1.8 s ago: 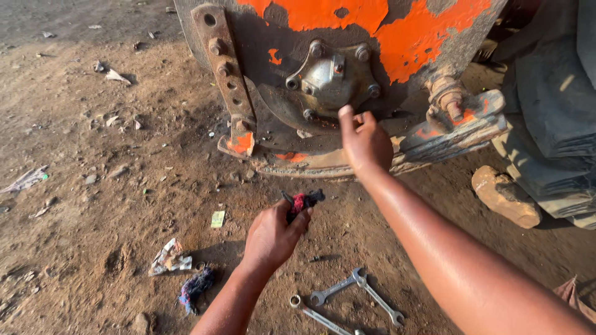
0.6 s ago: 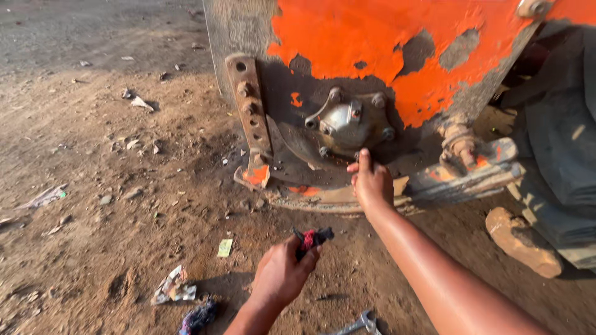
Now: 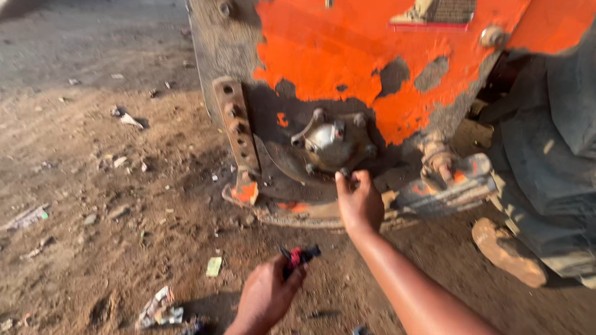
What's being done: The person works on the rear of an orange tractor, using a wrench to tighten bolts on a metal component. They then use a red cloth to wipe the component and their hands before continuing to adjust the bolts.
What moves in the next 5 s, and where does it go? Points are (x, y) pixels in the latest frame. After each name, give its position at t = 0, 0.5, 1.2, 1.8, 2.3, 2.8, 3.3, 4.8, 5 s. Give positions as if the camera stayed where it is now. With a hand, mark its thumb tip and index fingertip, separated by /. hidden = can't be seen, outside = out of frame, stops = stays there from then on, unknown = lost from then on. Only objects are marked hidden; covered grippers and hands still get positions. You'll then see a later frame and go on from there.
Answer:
red and black cloth: (300, 256) (293, 260) (295, 275) (298, 301) (282, 326) (290, 294) (284, 235) (273, 243) (264, 245)
dark steel bolt: (314, 315) (314, 315) (314, 315) hidden hidden (297, 282) hidden hidden hidden
left hand: (302, 269)/(288, 273) (300, 268)/(288, 276) (300, 285)/(289, 287) (301, 312)/(285, 313) outside/(276, 334) (294, 305)/(279, 310) (288, 243)/(286, 245) (277, 246)/(277, 248) (268, 243)/(274, 253)
right hand: (337, 175)/(349, 186) (337, 169)/(343, 185) (350, 167)/(343, 185) (309, 307)/(313, 307) (314, 321)/(306, 314) (293, 292)/(296, 288) (300, 230)/(293, 226) (288, 246)/(282, 224) (286, 244)/(278, 228)

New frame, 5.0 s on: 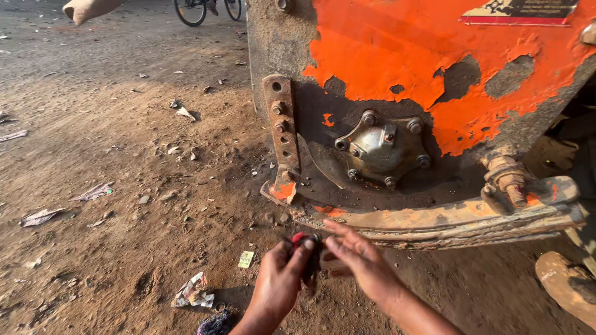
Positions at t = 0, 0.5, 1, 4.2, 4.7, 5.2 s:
red and black cloth: (305, 246) (284, 254) (288, 272) hidden (340, 255) (343, 250)
left hand: (309, 244)/(314, 256) (288, 236)/(290, 250) (275, 243)/(284, 259) (342, 230)/(340, 242) (355, 252)/(342, 265) (357, 247)/(344, 266)
right hand: (327, 248)/(320, 230) (307, 276)/(295, 266) (295, 308)/(298, 297) (339, 155)/(342, 142) (345, 158)/(342, 148) (344, 161)/(338, 152)

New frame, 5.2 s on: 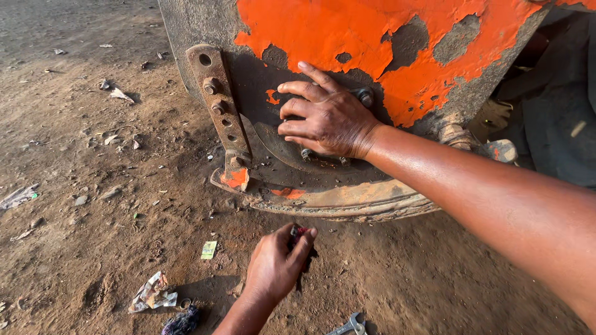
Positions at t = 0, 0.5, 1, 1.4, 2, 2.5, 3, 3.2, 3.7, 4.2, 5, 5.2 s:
red and black cloth: (300, 236) (291, 241) (291, 241) (289, 239) (282, 246) (277, 251) (303, 260) (305, 263) (314, 283) (306, 324) stops
slim steel ring wrench: hidden hidden hidden hidden hidden hidden outside outside outside (327, 303) outside outside
left hand: (313, 232)/(302, 252) (305, 235)/(296, 253) (304, 238)/(293, 254) (302, 235)/(295, 251) (295, 240)/(282, 259) (292, 246)/(285, 255) (312, 261)/(301, 261) (318, 268)/(307, 267) (330, 281)/(319, 285) (306, 281)/(302, 278) (302, 286)/(293, 281) (314, 288)/(305, 283)
right hand: (293, 142)/(285, 132) (288, 141)/(280, 123) (283, 139)/(278, 124) (287, 136)/(284, 123) (282, 142)/(279, 122) (283, 138)/(282, 119) (327, 280)/(322, 260) outside outside (323, 296)/(314, 295) outside outside

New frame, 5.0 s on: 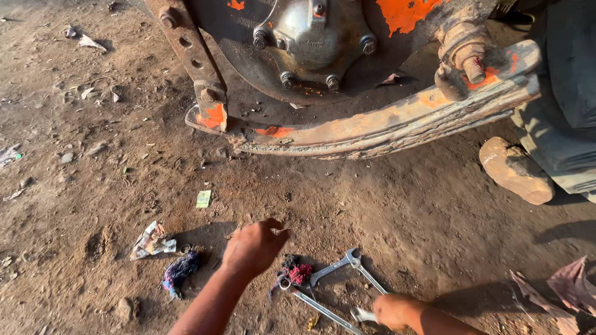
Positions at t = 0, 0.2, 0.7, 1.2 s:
slim steel ring wrench: (382, 319) (372, 318) (387, 317) (332, 241)
left hand: (289, 233)/(281, 229) (302, 235)/(293, 231) (295, 243)/(286, 239) (303, 236)/(298, 238)
right hand: (383, 322)/(387, 321) (362, 320)/(366, 319) (352, 327)/(361, 317) (328, 222)/(321, 229)

